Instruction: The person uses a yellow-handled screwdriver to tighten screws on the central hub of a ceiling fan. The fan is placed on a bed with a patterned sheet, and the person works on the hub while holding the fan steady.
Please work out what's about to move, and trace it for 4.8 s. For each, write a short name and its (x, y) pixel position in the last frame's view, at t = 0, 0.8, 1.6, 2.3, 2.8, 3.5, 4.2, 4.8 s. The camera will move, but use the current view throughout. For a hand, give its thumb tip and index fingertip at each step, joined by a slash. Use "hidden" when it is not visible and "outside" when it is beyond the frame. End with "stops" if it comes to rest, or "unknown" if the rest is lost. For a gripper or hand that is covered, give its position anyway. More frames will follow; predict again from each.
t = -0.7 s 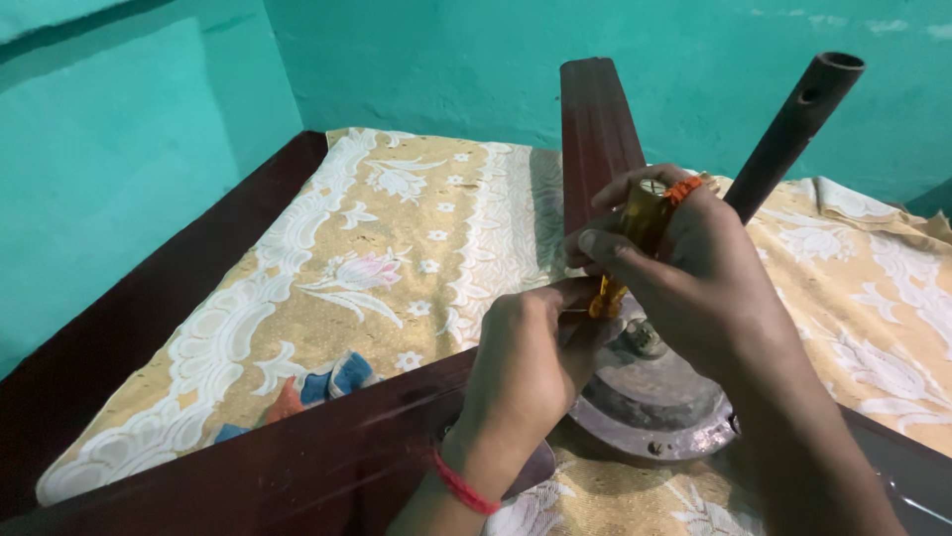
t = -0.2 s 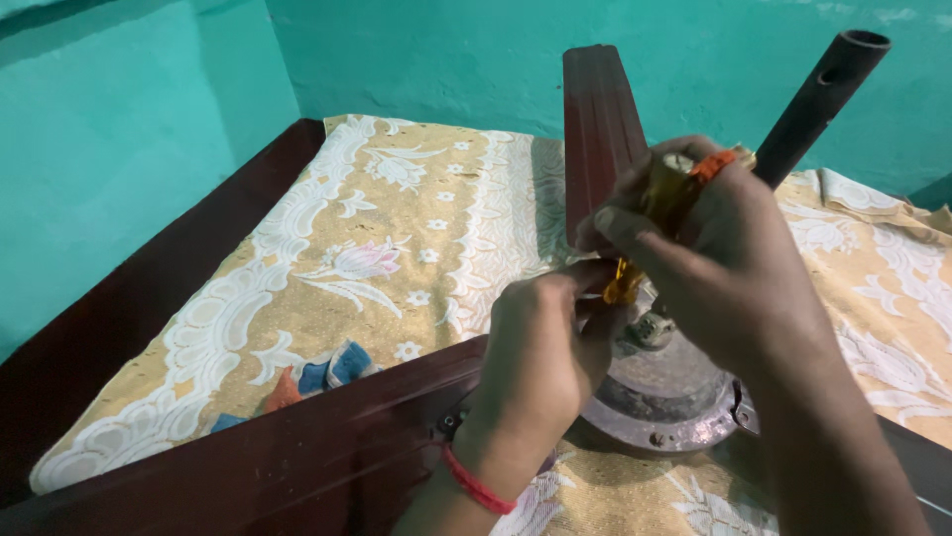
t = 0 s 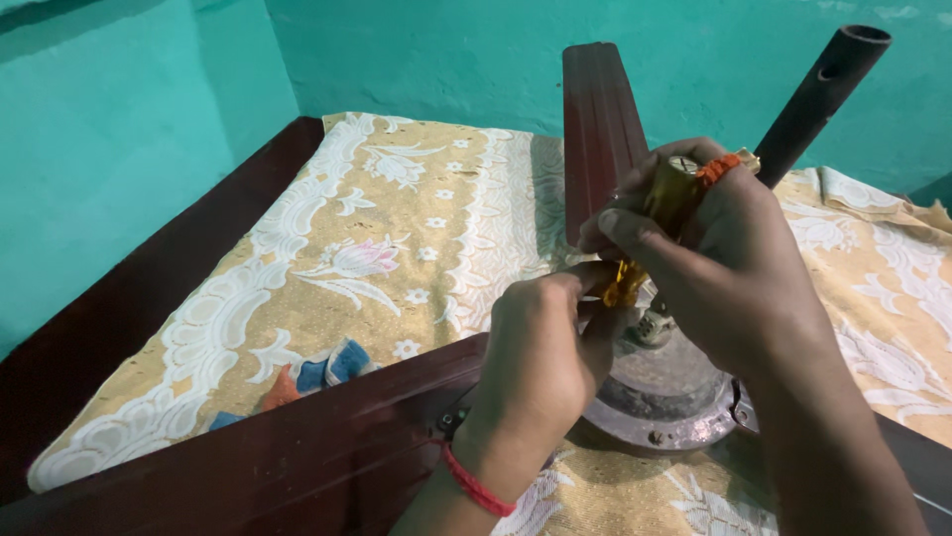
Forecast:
yellow-handled screwdriver: (640, 256) (636, 257) (621, 247) (627, 268) (638, 260) (632, 253) (618, 258) (624, 261)
left hand: (622, 305)/(620, 273) (615, 302)/(612, 276) (621, 307)/(619, 281) (634, 305)/(625, 282) (641, 300)/(630, 279) (603, 302)/(620, 296) (620, 311)/(620, 283) (623, 310)/(612, 261)
right hand: (615, 220)/(636, 188) (621, 223)/(640, 189) (615, 228)/(601, 172) (646, 147)/(656, 185) (629, 213)/(669, 175) (632, 231)/(675, 147) (619, 234)/(633, 164) (631, 242)/(659, 187)

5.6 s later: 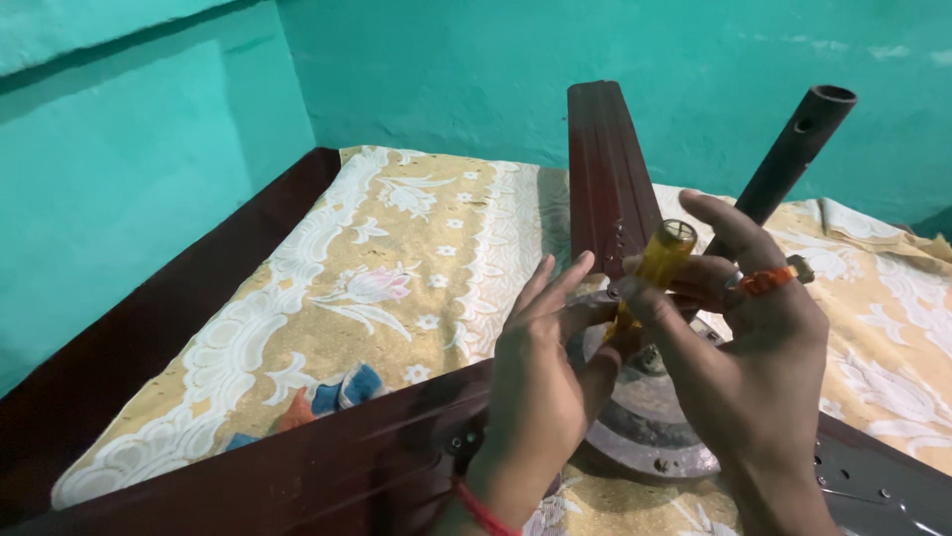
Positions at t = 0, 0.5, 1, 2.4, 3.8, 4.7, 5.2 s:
yellow-handled screwdriver: (637, 298) (632, 288) (632, 288) (633, 288) (621, 281) (637, 287) (635, 286)
left hand: (606, 349)/(611, 300) (619, 337)/(609, 295) (619, 349)/(612, 299) (613, 338)/(603, 307) (624, 331)/(616, 306) (623, 340)/(612, 312) (629, 346)/(622, 319)
right hand: (623, 291)/(688, 197) (644, 276)/(680, 207) (637, 276)/(683, 198) (608, 294)/(687, 246) (618, 282)/(649, 236) (612, 280)/(641, 247) (626, 291)/(648, 222)

